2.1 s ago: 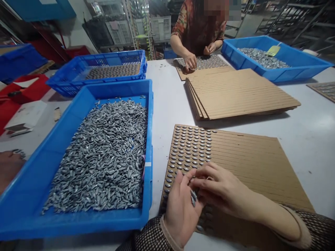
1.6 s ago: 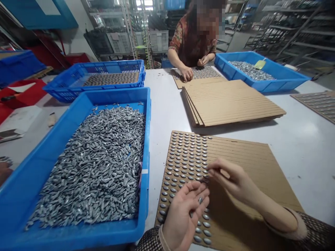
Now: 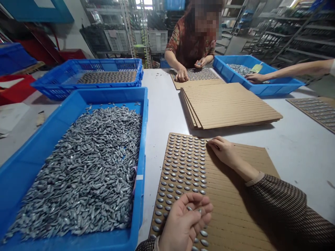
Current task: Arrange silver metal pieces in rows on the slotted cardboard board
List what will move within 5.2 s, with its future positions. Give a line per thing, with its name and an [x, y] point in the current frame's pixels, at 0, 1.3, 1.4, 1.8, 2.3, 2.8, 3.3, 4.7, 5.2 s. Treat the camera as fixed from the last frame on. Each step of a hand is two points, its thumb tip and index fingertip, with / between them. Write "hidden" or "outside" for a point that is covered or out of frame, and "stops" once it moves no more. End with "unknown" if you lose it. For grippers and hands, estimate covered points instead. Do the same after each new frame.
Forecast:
small handful of silver metal pieces: [199, 211] [189, 215] [189, 217] [191, 218] [190, 211] [190, 222] [190, 220] [190, 215] [189, 215]
oval silver metal piece: hidden [189, 206] [191, 206] [215, 182] [208, 208] [209, 146] stops
oval silver metal piece: hidden hidden hidden hidden hidden hidden hidden [206, 183] [209, 149]
left hand: [204, 211]/[200, 199] [180, 187]/[192, 186] [180, 186]/[193, 187] [194, 194]/[200, 195] [205, 204]/[201, 204] [199, 197]/[200, 197] [197, 197]/[199, 198] [177, 185]/[191, 181] [178, 185]/[191, 183]
right hand: [210, 143]/[207, 145] [206, 214]/[192, 212] [207, 213]/[193, 214] [218, 183]/[213, 181] [210, 213]/[207, 216] [213, 148]/[210, 149] [212, 148]/[207, 149] [211, 181]/[207, 184] [212, 152]/[207, 152]

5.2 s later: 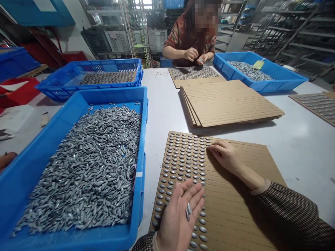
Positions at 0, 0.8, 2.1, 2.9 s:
oval silver metal piece: hidden [188, 210] [208, 150] [209, 154]
right hand: [211, 149]/[207, 150] [197, 210]/[187, 210] [213, 152]/[208, 153] [205, 194]/[194, 184]

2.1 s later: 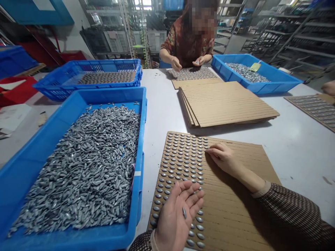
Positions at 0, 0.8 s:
right hand: [210, 153]/[206, 154] [202, 192]/[192, 183]

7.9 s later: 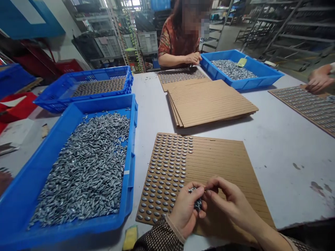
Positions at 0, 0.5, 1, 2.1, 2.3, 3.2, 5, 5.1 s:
large handful of silver metal pieces: [197, 202] [195, 193] [198, 194] [189, 190] [189, 191] [192, 194] [190, 197] [188, 196]
oval silver metal piece: [206, 189] [206, 153] [195, 139] stops
oval silver metal piece: hidden hidden hidden [194, 177] [192, 175] [201, 138] hidden hidden
left hand: [204, 187]/[203, 190] [194, 180]/[202, 182] [201, 180]/[203, 184] [193, 177]/[191, 177] [192, 177]/[192, 177] [197, 181]/[197, 182] [190, 186]/[193, 181] [188, 183]/[191, 180]
right hand: [209, 190]/[208, 195] [208, 155]/[206, 156] [197, 139]/[197, 141] [197, 180]/[195, 183] [198, 182]/[192, 178] [202, 139]/[201, 140] unknown

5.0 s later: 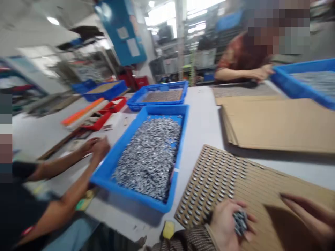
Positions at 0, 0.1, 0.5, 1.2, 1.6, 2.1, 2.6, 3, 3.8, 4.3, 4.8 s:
oval silver metal piece: hidden [286, 189] [275, 169] [271, 167] [274, 166] stops
oval silver metal piece: hidden hidden hidden hidden [255, 204] [275, 189] [281, 170] [279, 170] [288, 169] stops
oval silver metal piece: hidden hidden hidden hidden hidden hidden hidden hidden hidden [299, 176] [291, 174]
left hand: [241, 209]/[245, 206] [240, 206]/[244, 205] [243, 206]/[246, 204] [248, 208]/[245, 205] [249, 203]/[249, 205] [243, 205]/[246, 204] [246, 203]/[240, 205] [248, 206]/[243, 206] unknown

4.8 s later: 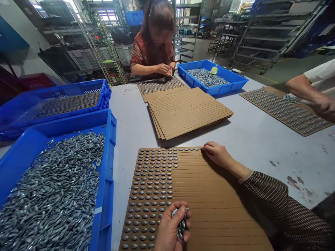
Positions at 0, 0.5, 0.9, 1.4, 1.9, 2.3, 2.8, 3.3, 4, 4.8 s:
large handful of silver metal pieces: [182, 224] [183, 225] [182, 223] [182, 227] [183, 226] [183, 225] [185, 228] [185, 226] [179, 225] [186, 231]
oval silver metal piece: hidden hidden [189, 209] [189, 210] [209, 148] stops
oval silver metal piece: hidden hidden hidden hidden hidden hidden hidden hidden [191, 211] [212, 148]
left hand: [185, 206]/[184, 205] [187, 208]/[186, 204] [188, 211]/[186, 205] [188, 209]/[188, 211] [185, 208]/[185, 205] [184, 207]/[186, 205] [189, 209]/[188, 210] [186, 208]/[188, 203] [191, 212]/[188, 210] [188, 209]/[189, 204]
right hand: [205, 149]/[201, 152] [206, 150]/[201, 153] [205, 160]/[201, 158] [193, 213]/[188, 214] [213, 149]/[209, 150] [211, 148]/[208, 149] [210, 149]/[206, 150] [210, 149]/[206, 151] [192, 212]/[193, 212] [215, 149]/[211, 150]

